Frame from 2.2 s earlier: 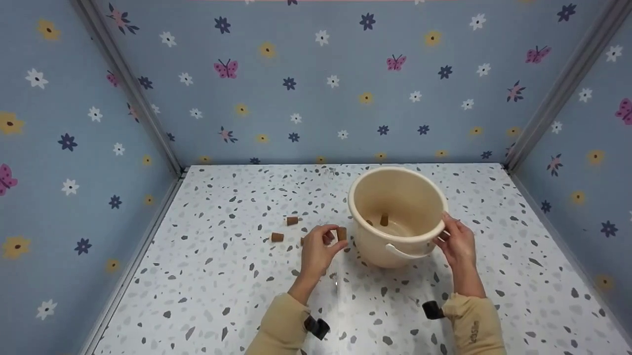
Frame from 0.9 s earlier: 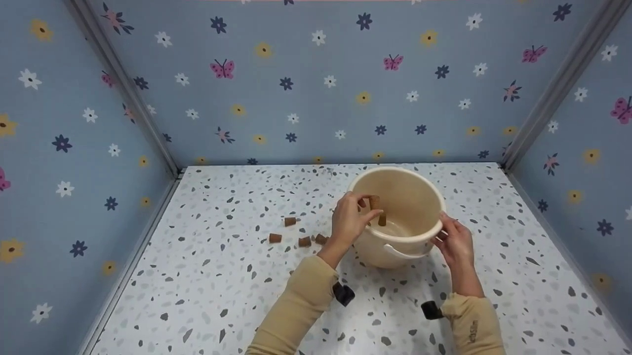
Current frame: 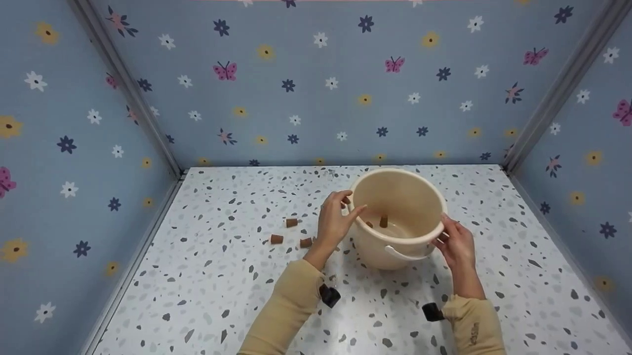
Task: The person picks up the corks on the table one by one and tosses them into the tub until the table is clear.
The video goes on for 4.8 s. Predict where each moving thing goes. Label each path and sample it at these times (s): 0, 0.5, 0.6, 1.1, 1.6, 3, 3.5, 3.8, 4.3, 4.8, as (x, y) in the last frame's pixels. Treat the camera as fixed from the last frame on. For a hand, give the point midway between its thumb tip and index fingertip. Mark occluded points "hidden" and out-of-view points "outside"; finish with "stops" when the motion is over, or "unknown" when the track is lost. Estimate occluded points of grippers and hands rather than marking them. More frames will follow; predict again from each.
brown cork: (276, 240) (276, 240) (276, 240) hidden hidden (277, 238) (277, 237) (278, 232) (286, 222) (305, 209)
left hand: (351, 195) (324, 199) (318, 200) (296, 207) (281, 217) (272, 233) (272, 232) (273, 227) (281, 216) (300, 203)

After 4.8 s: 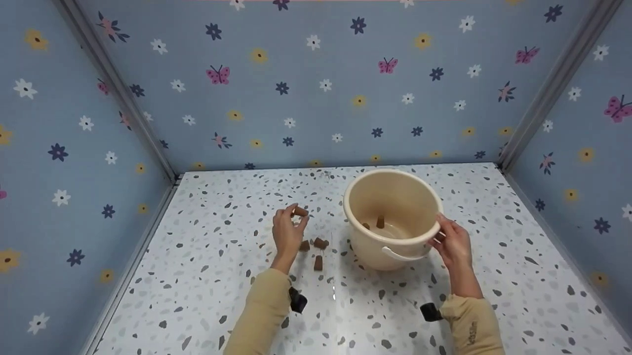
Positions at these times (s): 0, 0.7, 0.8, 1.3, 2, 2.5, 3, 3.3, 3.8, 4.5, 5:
brown cork: (301, 212) (342, 202) (348, 203) (370, 205) (397, 238) hidden hidden hidden hidden hidden hidden
left hand: (296, 206) (338, 196) (344, 195) (366, 199) (345, 195) (328, 211) (319, 231) (316, 243) (311, 254) stops

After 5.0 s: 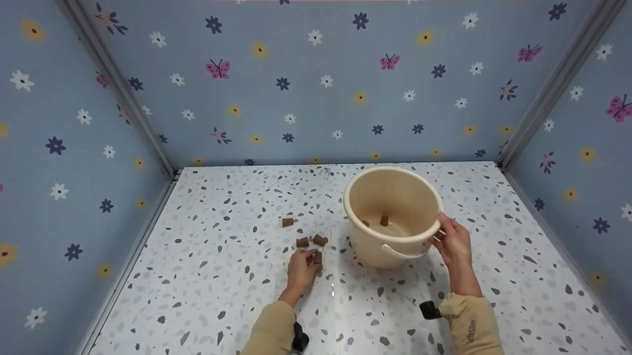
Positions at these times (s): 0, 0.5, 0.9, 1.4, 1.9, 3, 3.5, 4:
brown cork: (318, 257) (321, 252) (324, 242) (334, 229) (347, 215) hidden hidden hidden
left hand: (312, 253) (317, 246) (320, 237) (329, 222) (341, 210) (367, 198) (354, 194) (331, 198)

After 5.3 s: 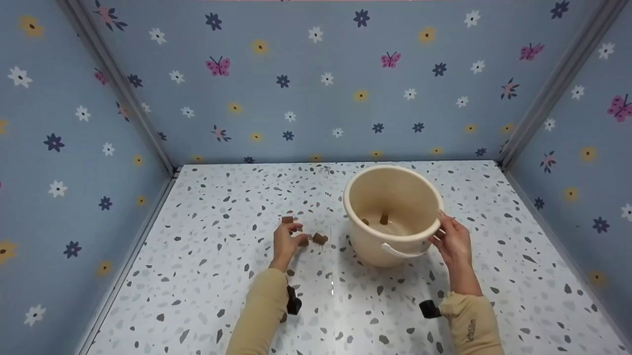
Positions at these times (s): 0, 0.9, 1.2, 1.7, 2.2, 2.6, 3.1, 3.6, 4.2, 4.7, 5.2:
brown cork: (303, 242) (302, 239) (302, 239) (302, 233) (307, 221) (317, 211) (336, 199) (359, 194) hidden hidden hidden
left hand: (298, 226) (295, 235) (295, 234) (294, 230) (300, 218) (310, 208) (330, 197) (351, 190) (362, 188) (348, 181) (332, 186)

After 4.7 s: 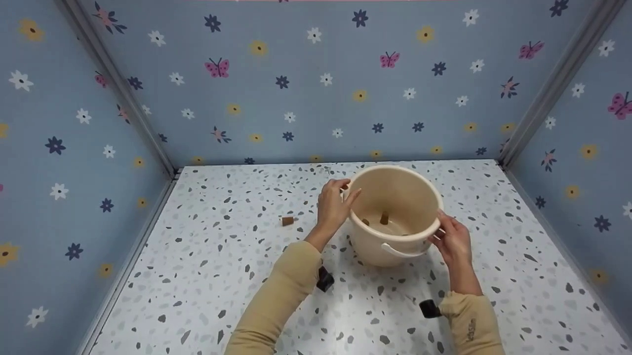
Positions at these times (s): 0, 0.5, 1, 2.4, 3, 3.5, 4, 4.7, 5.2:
brown cork: (321, 239) (321, 239) (321, 239) (318, 238) (318, 237) (316, 230) (313, 213) (323, 187) (353, 191)
left hand: (348, 181) (332, 186) (319, 201) (315, 234) (316, 236) (314, 228) (312, 210) (323, 186) (349, 187)

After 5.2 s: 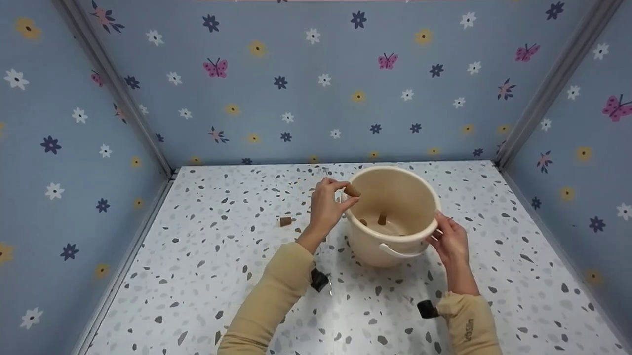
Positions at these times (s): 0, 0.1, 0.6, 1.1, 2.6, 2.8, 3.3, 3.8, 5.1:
brown cork: (352, 191) (356, 193) (370, 201) hidden hidden hidden hidden hidden hidden
left hand: (348, 187) (351, 188) (365, 195) (358, 190) (281, 199) (278, 205) (275, 213) (276, 215) (284, 219)

